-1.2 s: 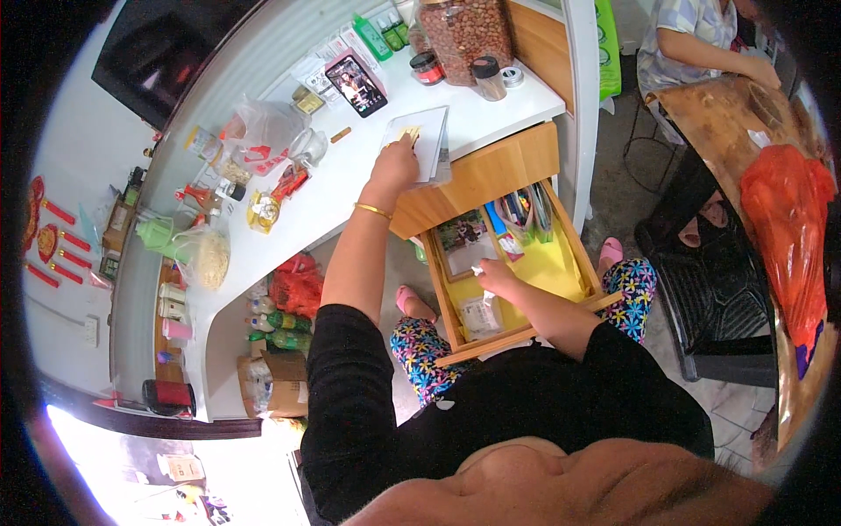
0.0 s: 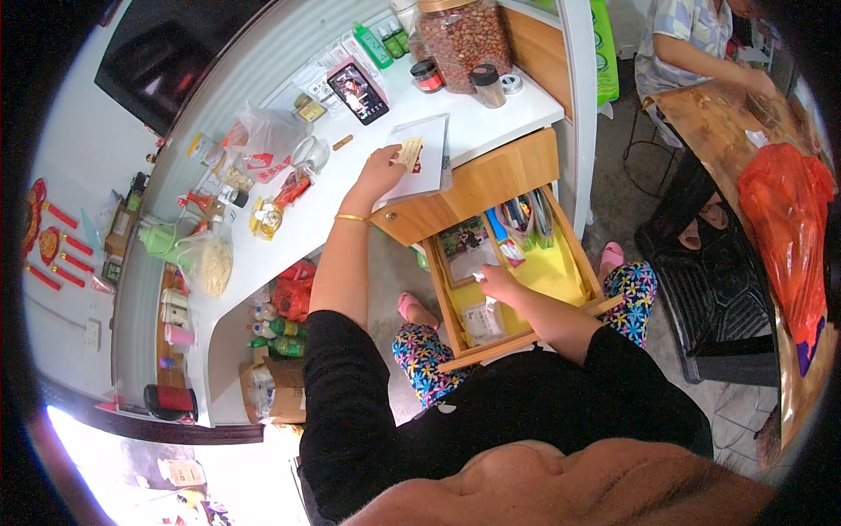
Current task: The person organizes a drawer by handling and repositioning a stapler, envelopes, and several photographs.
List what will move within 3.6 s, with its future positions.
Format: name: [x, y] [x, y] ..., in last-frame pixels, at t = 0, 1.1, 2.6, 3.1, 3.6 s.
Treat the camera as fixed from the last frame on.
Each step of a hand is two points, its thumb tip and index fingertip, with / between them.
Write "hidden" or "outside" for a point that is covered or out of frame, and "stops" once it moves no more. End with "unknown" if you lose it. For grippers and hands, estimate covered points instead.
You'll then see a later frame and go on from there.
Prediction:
clear plastic packet with printed papers: [410, 166] [385, 145] [515, 271] [516, 295] [518, 298]
small crumpled white tissue: [478, 276] [480, 273] hidden hidden [495, 264]
left hand: [405, 164]/[400, 149] [374, 181]/[370, 171] [485, 261]/[505, 257] [495, 274]/[514, 271] [475, 267]/[513, 265]
right hand: [482, 283]/[483, 273] [482, 280]/[483, 272] [540, 241]/[533, 228] [507, 268]/[498, 253] [498, 276]/[492, 248]

